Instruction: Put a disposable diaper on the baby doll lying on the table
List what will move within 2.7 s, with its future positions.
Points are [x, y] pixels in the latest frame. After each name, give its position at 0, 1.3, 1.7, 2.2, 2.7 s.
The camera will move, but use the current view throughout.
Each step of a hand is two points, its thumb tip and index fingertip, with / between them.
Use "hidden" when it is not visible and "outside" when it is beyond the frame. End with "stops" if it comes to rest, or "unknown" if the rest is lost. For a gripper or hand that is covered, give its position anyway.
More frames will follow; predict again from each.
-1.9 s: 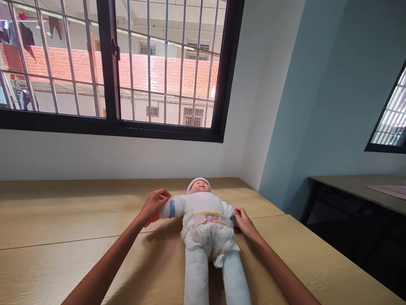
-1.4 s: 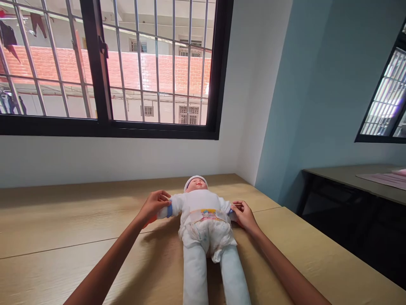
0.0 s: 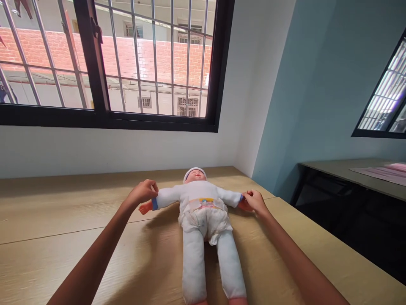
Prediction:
right hand: [242, 191]/[246, 196] [237, 209]/[236, 200] [238, 205]/[236, 204] [235, 210]/[238, 210] [235, 211]/[239, 209]

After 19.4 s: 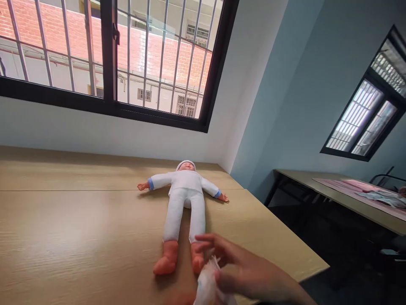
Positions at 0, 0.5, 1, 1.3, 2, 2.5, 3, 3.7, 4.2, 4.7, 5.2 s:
white disposable diaper with yellow band: [211, 286] [205, 260] [204, 224] [183, 209] [170, 207] [175, 213] [173, 215] [172, 216] [177, 214] [185, 215] [185, 216]
right hand: [212, 274]/[194, 240] [212, 246]/[199, 231] [214, 204]/[206, 204] [188, 184]/[188, 184] [184, 157]/[185, 169] [191, 164]/[192, 177] [187, 164]/[187, 182] [181, 167]/[182, 182] [194, 164]/[194, 175] [196, 168]/[198, 177] [192, 171]/[194, 179]

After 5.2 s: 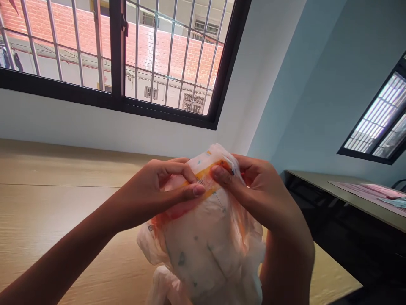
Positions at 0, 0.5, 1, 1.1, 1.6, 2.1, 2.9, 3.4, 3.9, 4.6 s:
left hand: [209, 187]/[199, 199] [204, 195]/[195, 200] [197, 210]/[187, 213] [195, 211]/[185, 214] [186, 217]/[176, 220] [195, 209]/[203, 194] [208, 200]/[195, 202] [201, 196]/[197, 195] [201, 202]/[195, 202] [204, 200]/[187, 203]
right hand: [212, 172]/[212, 182] [214, 172]/[213, 180] [224, 168]/[219, 176] [224, 169]/[220, 176] [227, 171]/[225, 176] [226, 165]/[221, 173] [204, 173]/[205, 184] [201, 177]/[203, 188] [219, 171]/[221, 183] [208, 176]/[210, 186]

